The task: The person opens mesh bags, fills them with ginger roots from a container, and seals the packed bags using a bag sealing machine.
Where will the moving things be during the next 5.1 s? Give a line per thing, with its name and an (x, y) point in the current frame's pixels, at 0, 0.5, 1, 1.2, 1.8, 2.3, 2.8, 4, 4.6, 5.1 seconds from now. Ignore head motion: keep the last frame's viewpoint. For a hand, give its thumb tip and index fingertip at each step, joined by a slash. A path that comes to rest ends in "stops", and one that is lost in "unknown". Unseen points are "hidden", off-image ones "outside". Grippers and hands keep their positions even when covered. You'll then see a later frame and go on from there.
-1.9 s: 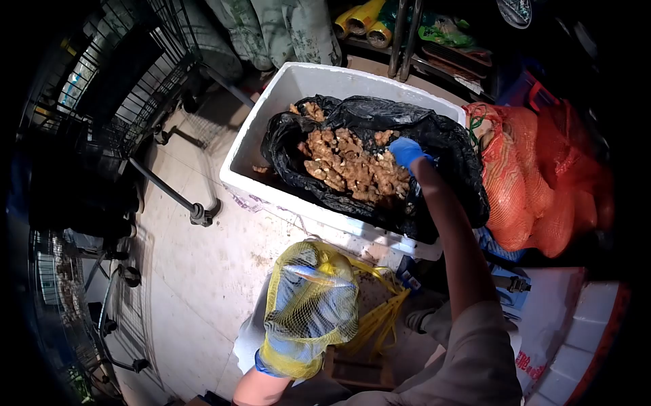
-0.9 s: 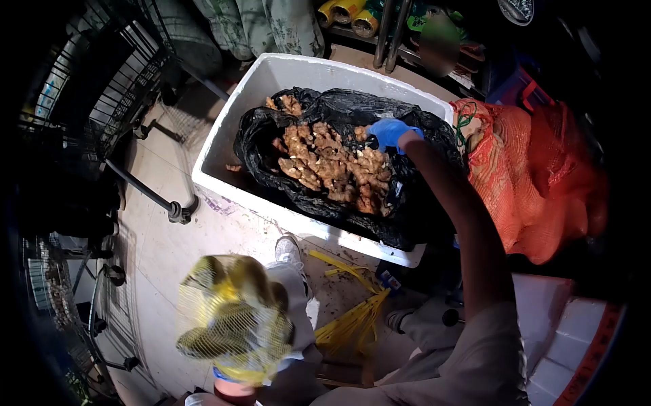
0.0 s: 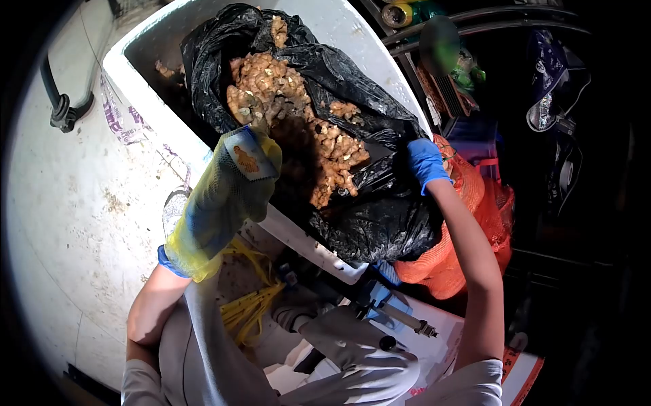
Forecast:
yellow mesh bag: (224, 203) (220, 200) (216, 196) (211, 191) (244, 210) (249, 204) (252, 197) (203, 203) (215, 213) (213, 216)
black plastic bag: (325, 142) (320, 141) (311, 139) stops
large branched ginger root: hidden hidden hidden hidden (297, 173) (299, 160) (340, 142) (220, 109) (240, 121) (241, 121)
right hand: (411, 153)/(411, 153) (411, 157)/(411, 153) (333, 109)/(338, 102) (327, 104)/(331, 95) (309, 171)/(298, 158) (312, 173)/(306, 152) (359, 145)/(358, 144) (321, 176)/(313, 164) (375, 148)/(376, 134) (368, 125)/(367, 106)

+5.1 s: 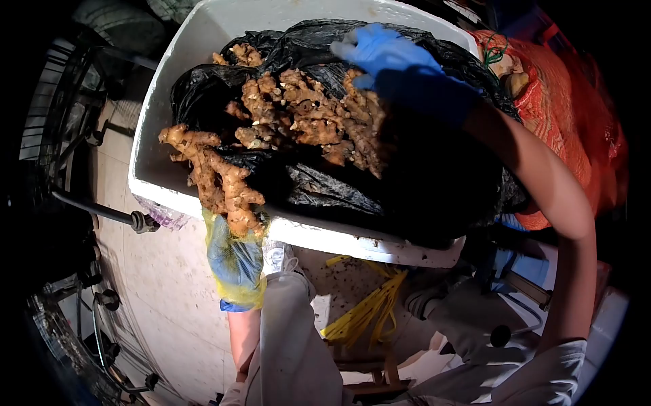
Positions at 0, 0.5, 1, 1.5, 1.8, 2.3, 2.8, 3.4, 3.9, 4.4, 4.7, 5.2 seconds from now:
yellow mesh bag: (236, 264) (230, 263) (219, 264) (224, 263) (225, 264) (221, 263) (224, 263) (217, 264) (221, 263) stops
large branched ginger root: (216, 178) (216, 177) (208, 176) (210, 175) (211, 175) (207, 177) stops
dark ginger root: hidden hidden hidden hidden hidden hidden hidden (351, 128) (378, 27) (392, 39) hidden hidden
knobby ginger root: hidden (334, 87) (319, 102) (345, 82) (345, 82) (345, 82) (345, 82) (345, 82) (345, 82) (345, 82) (345, 82) (328, 95)
left hand: (216, 221)/(214, 190) (211, 220)/(212, 192) (209, 219)/(203, 185) (207, 222)/(201, 193) (215, 224)/(203, 195) (205, 222)/(198, 194) (213, 224)/(201, 194) (206, 220)/(198, 187) (205, 223)/(198, 190) (205, 223)/(198, 192) stops
right hand: (364, 75)/(346, 58) (318, 157)/(301, 140) (326, 100)/(301, 77) (338, 125)/(354, 125) (320, 153)/(324, 124) (334, 97)/(347, 83) (321, 132)/(323, 133) (333, 123)/(330, 113) (389, 38)/(391, 25) (412, 47)/(410, 35) (408, 31)/(412, 24) (341, 95)/(335, 87)

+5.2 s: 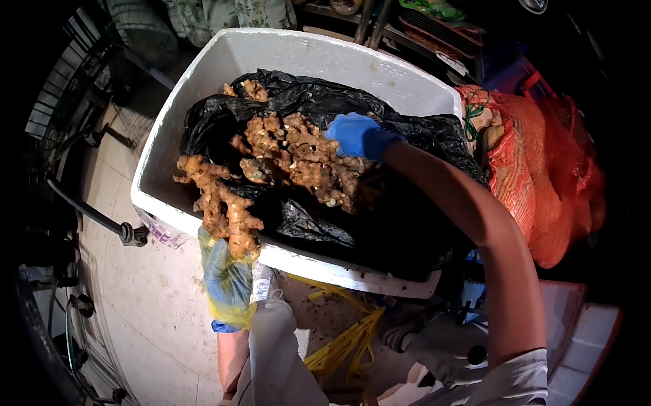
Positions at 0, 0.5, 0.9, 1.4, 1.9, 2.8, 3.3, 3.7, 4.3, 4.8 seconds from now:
yellow mesh bag: (228, 282) (226, 283) (224, 281) (210, 288) (211, 288) (206, 289) (206, 293) (208, 290) (216, 285) (210, 277)
large branched ginger root: (221, 203) (217, 205) (220, 202) (196, 210) (191, 211) (187, 213) (185, 217) (189, 215) (205, 206) (205, 181)
stubby ginger root: hidden hidden hidden hidden hidden hidden hidden hidden (321, 154) (214, 223)
knobby ginger root: (328, 142) (331, 109) (323, 131) stops
left hand: (221, 246)/(213, 218) (213, 243)/(210, 216) (216, 240)/(211, 212) (185, 249)/(186, 220) (187, 252)/(185, 225) (183, 251)/(183, 225) (179, 256)/(181, 231) (185, 254)/(186, 226) (202, 248)/(195, 220) (181, 232)/(206, 203)
right hand: (338, 143)/(333, 135) (342, 95)/(347, 91) (303, 144)/(301, 125) (301, 134)/(303, 118) (278, 135)/(284, 123) (262, 175)/(259, 164) (268, 173)/(263, 155) (312, 144)/(313, 133) (307, 143)/(312, 137) (206, 193)/(214, 185)

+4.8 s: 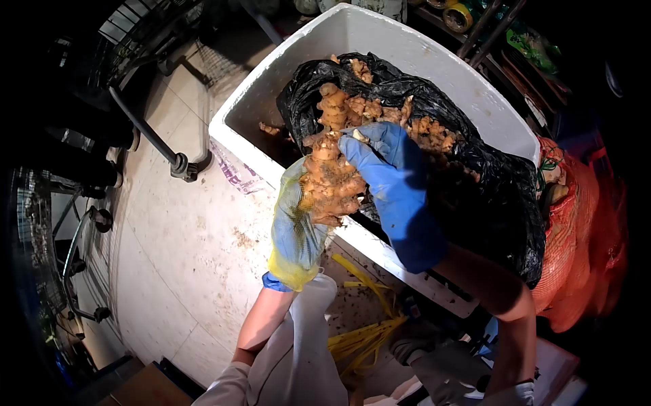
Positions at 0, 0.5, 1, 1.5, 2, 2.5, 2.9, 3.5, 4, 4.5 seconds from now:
yellow mesh bag: (297, 233) (300, 235) (286, 244) (287, 247) (285, 244) (281, 248) (285, 249) (287, 271) hidden hidden
large branched ginger root: (330, 137) (336, 121) (310, 139) (314, 143) (316, 142) (315, 141) (310, 121) hidden hidden hidden
stubby ginger root: (341, 181) (326, 178) (282, 179) (285, 183) (289, 183) (288, 183) (288, 180) (335, 187) hidden hidden
long ginger root: (406, 112) (406, 112) (406, 112) (406, 112) (407, 124) (419, 113) (335, 174) (362, 131) hidden hidden
left hand: (287, 178)/(317, 158) (317, 196)/(317, 158) (273, 198)/(290, 173) (273, 201)/(292, 173) (272, 199)/(293, 172) (268, 202)/(287, 175) (264, 191)/(292, 158) (336, 237)/(328, 153) unknown
right hand: (348, 148)/(353, 144) (333, 154)/(338, 143) (435, 126)/(441, 127) (419, 114)/(422, 108) (396, 107)/(407, 101) (420, 83)/(430, 79) (345, 128)/(333, 112) (372, 99)/(366, 85) unknown

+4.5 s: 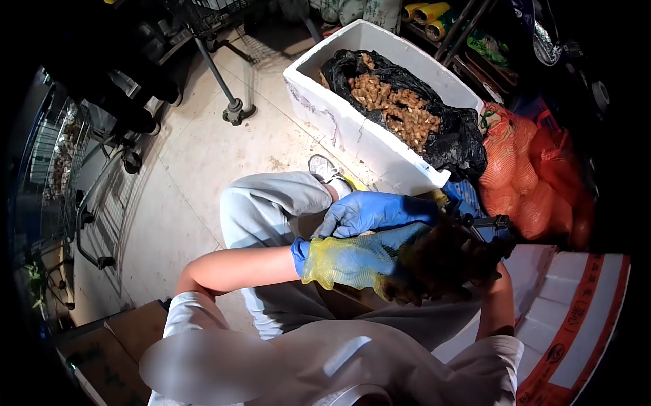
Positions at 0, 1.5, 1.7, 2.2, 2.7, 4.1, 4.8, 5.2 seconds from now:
yellow mesh bag: (351, 262) (373, 270) (366, 274) (360, 276) (373, 280) (383, 224) (394, 234) (389, 236)
large branched ginger root: hidden (395, 209) (411, 242) (392, 249) (393, 283) (394, 214) (393, 224) (380, 224)
stubby ginger root: hidden (366, 239) (375, 267) (354, 270) (363, 296) hidden hidden hidden
long ginger root: hidden (403, 235) (410, 267) (391, 276) (392, 301) hidden hidden hidden
left hand: (396, 285)/(430, 238) (375, 266)/(363, 211) (376, 289)/(380, 239) (356, 292)/(362, 245) (346, 310)/(367, 269) (368, 245)/(370, 207) (373, 258)/(374, 220) (363, 260)/(361, 224)
right hand: (396, 193)/(389, 188) (417, 267)/(422, 244) (432, 247)/(433, 245) (407, 279)/(418, 259) (436, 264)/(435, 250) (426, 248)/(437, 239) (421, 245)/(437, 235) (435, 245)/(436, 243)

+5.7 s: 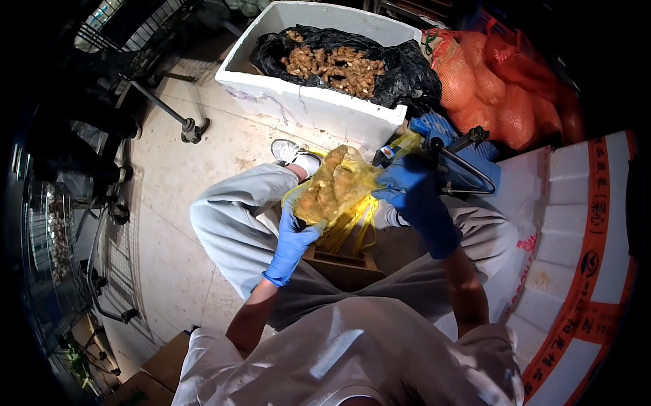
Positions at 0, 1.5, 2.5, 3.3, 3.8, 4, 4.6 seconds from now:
yellow mesh bag: (336, 189) (391, 159) (407, 150) (373, 173) (373, 176) (378, 181) (395, 185)
large branched ginger root: (328, 183) (388, 168) (402, 168) (377, 192) (379, 193) (383, 193) hidden
left hand: (320, 226)/(305, 190) (405, 133)/(401, 127) (411, 154)/(411, 115) (411, 138)/(410, 96) (377, 153)/(378, 132) (388, 145)/(383, 138) (399, 173)/(406, 165)
right hand: (380, 193)/(383, 175) (420, 143)/(424, 137) (401, 115)/(406, 104) (379, 180)/(371, 171) (393, 188)/(379, 173) (394, 192)/(381, 176) (378, 257)/(395, 233)

